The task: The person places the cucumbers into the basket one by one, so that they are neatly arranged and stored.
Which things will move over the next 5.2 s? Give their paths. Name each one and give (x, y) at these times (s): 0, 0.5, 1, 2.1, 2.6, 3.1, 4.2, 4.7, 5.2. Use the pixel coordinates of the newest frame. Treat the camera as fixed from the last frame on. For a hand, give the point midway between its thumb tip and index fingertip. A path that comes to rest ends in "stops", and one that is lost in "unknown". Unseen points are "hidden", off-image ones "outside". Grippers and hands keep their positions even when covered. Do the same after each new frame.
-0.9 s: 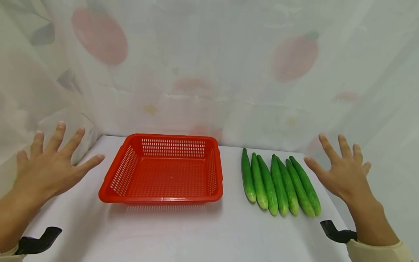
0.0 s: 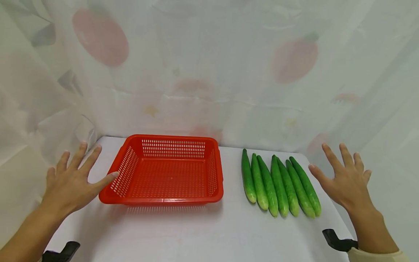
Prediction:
green cucumber: (308, 186) (308, 186) (308, 186) (308, 186) (308, 186) (308, 186) (307, 183) (314, 182) (318, 175)
left hand: (101, 160) (105, 169) (110, 176) (116, 187) stops
right hand: (316, 156) (318, 159) (320, 164) (321, 177) (320, 182) (315, 189) (317, 196) (329, 193) (334, 188)

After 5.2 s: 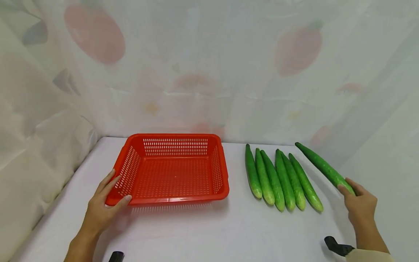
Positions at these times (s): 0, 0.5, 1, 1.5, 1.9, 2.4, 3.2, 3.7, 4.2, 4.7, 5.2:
green cucumber: (326, 169) (316, 160) (302, 153) (279, 150) (265, 153) (244, 157) (207, 167) (189, 176) (180, 187) (176, 190) (172, 192)
right hand: (341, 181) (334, 172) (323, 165) (302, 161) (288, 162) (267, 163) (229, 169) (207, 175) (194, 182) (184, 187) (185, 191)

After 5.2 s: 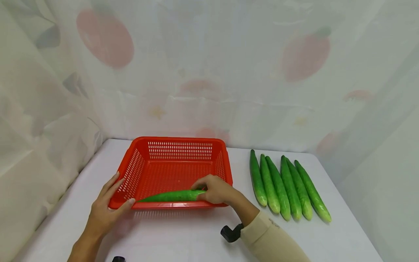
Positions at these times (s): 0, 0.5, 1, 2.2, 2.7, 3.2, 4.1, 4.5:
right hand: (188, 196) (186, 191) (197, 179) (253, 179) (275, 181) (299, 181) (326, 184) (328, 189)

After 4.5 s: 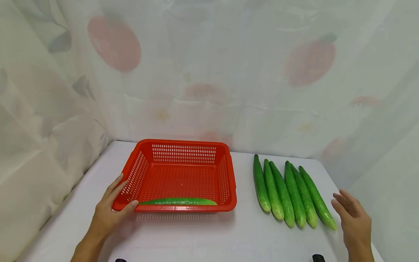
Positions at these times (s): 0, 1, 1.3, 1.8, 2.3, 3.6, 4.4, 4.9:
green cucumber: (318, 197) (318, 197) (313, 194) (318, 195) (323, 193) (308, 174) (281, 170) (257, 169)
right hand: (334, 196) (327, 208) (323, 210) (335, 212) (341, 212) (331, 193) (304, 187) (281, 180)

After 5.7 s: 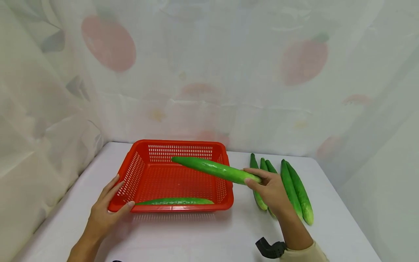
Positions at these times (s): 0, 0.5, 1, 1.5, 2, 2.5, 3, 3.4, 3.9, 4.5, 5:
green cucumber: (217, 170) (198, 175) (186, 177) (178, 184) (174, 189) stops
right hand: (240, 176) (220, 178) (205, 178) (193, 180) (188, 184) (189, 189) (188, 188) (191, 178) (217, 171) (263, 165) (298, 171)

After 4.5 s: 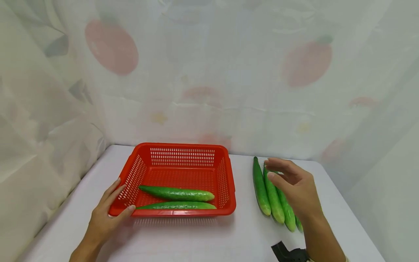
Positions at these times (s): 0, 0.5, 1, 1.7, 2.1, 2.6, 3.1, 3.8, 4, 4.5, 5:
green cucumber: (306, 197) (306, 197) (306, 197) (306, 197) (306, 197) (306, 197) (306, 197) (310, 195) (312, 195) (316, 191) (313, 185)
right hand: (265, 169) (302, 175) (322, 183) (322, 195) (318, 197) (314, 203) (308, 208) (318, 210) (323, 210) (329, 210) (327, 203)

